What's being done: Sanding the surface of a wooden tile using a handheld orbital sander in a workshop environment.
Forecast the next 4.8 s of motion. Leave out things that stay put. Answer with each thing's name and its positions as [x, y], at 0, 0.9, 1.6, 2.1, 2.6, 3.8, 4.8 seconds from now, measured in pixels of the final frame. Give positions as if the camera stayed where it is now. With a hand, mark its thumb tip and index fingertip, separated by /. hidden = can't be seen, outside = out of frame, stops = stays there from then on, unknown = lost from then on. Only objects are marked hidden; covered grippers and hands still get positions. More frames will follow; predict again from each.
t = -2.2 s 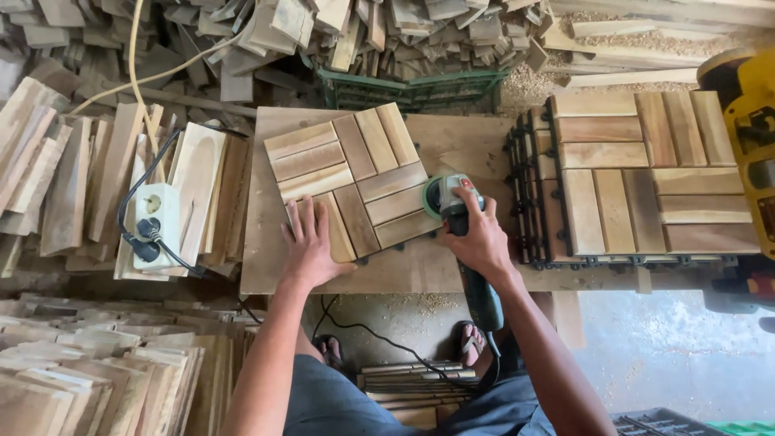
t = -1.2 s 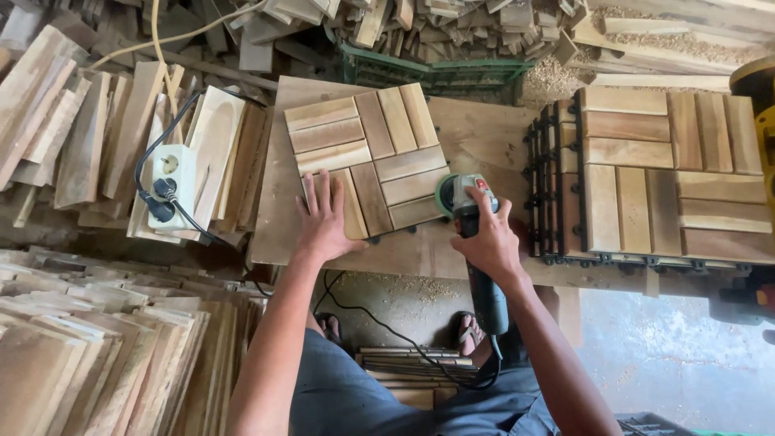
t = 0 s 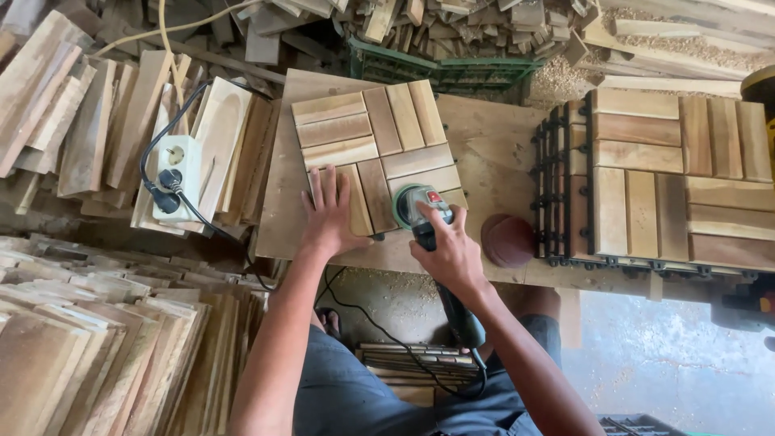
blue-green corded electric sander: [440, 257] [434, 254] [489, 244] [434, 254] [488, 248] [478, 240] [455, 225]
right hand: [411, 248]/[419, 206] [407, 247]/[414, 206] [466, 225]/[482, 187] [407, 247]/[413, 203] [462, 233]/[476, 194] [453, 222]/[465, 184] [431, 208]/[440, 170]

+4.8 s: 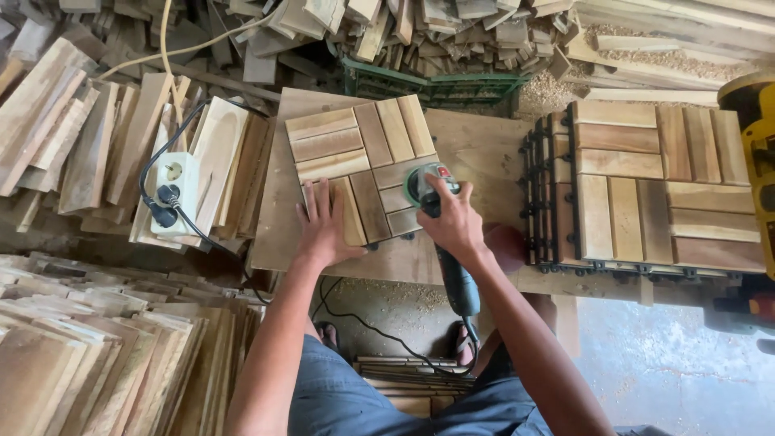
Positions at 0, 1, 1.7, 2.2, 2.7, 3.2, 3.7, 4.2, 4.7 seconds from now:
blue-green corded electric sander: [444, 233] [429, 213] [415, 214] [416, 211] [429, 211] [445, 208] [452, 206] [414, 212] [449, 203]
right hand: [420, 217]/[428, 179] [405, 195]/[413, 158] [393, 198]/[398, 161] [392, 197]/[398, 159] [403, 195]/[411, 158] [422, 189]/[432, 154] [430, 185]/[445, 150] [390, 197]/[397, 159] [429, 184]/[440, 149]

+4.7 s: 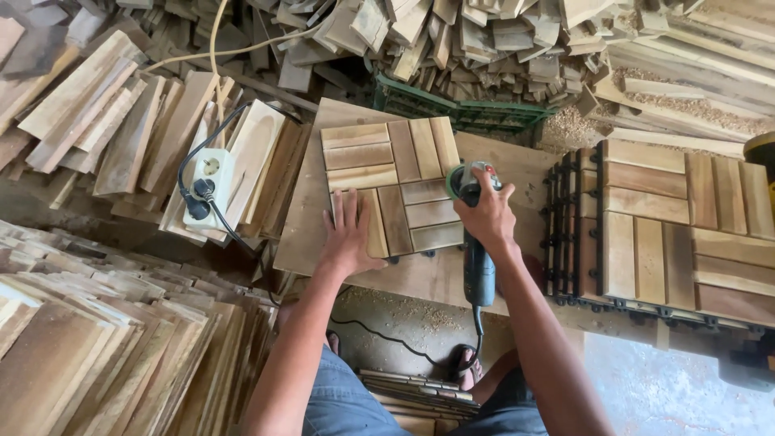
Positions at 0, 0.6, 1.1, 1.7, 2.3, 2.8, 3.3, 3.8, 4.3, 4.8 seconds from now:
blue-green corded electric sander: [476, 226] [467, 230] [439, 231] [479, 229] [458, 229] [457, 231] [453, 229] [465, 227] [460, 227] [448, 228]
right hand: [458, 205]/[473, 173] [447, 208]/[461, 175] [419, 212]/[430, 178] [461, 207]/[477, 175] [437, 209]/[449, 175] [437, 211]/[450, 177] [432, 210]/[443, 175] [447, 206]/[461, 173] [441, 207]/[453, 174] [427, 210]/[439, 176]

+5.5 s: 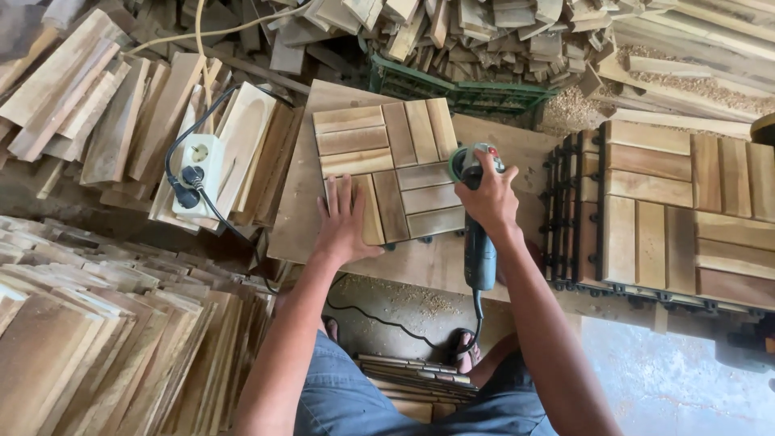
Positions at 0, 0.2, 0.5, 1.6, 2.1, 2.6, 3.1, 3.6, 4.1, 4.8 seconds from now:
blue-green corded electric sander: [477, 211] [451, 213] [428, 216] [425, 214] [458, 213] [477, 209] [425, 215] [448, 212] [472, 212] [481, 211]
right hand: [460, 189]/[476, 154] [431, 193]/[445, 157] [405, 198]/[414, 159] [403, 200]/[409, 162] [438, 195]/[450, 157] [459, 186]/[474, 152] [403, 199]/[409, 159] [428, 196]/[439, 156] [450, 191]/[465, 154] [461, 190]/[478, 155]

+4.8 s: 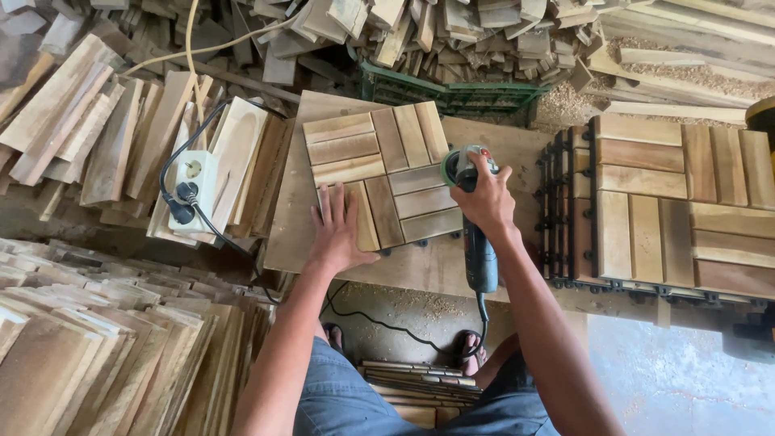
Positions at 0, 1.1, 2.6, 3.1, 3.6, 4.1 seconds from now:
blue-green corded electric sander: [475, 213] [423, 225] [428, 235] [447, 235] [478, 231] [442, 240]
right hand: [454, 193]/[469, 157] [400, 211]/[405, 172] [403, 223]/[409, 182] [423, 219]/[432, 179] [457, 212]/[473, 175] [419, 224]/[426, 187]

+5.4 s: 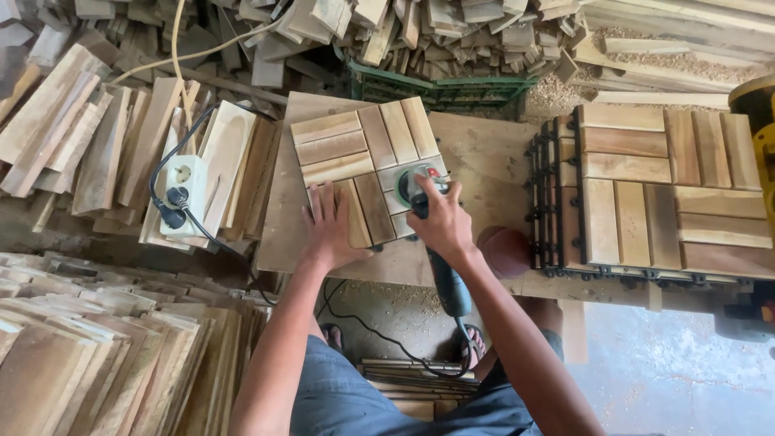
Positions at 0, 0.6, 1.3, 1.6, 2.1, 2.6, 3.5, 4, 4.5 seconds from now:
blue-green corded electric sander: [435, 234] [450, 235] [470, 221] [473, 214] [475, 217] [469, 239] [481, 237] [477, 240] [475, 235]
right hand: [411, 218]/[418, 181] [425, 220]/[433, 181] [448, 203]/[461, 166] [452, 194]/[467, 158] [453, 198]/[468, 163] [445, 223]/[454, 184] [456, 222]/[467, 185] [453, 224]/[465, 186] [448, 219]/[459, 181]

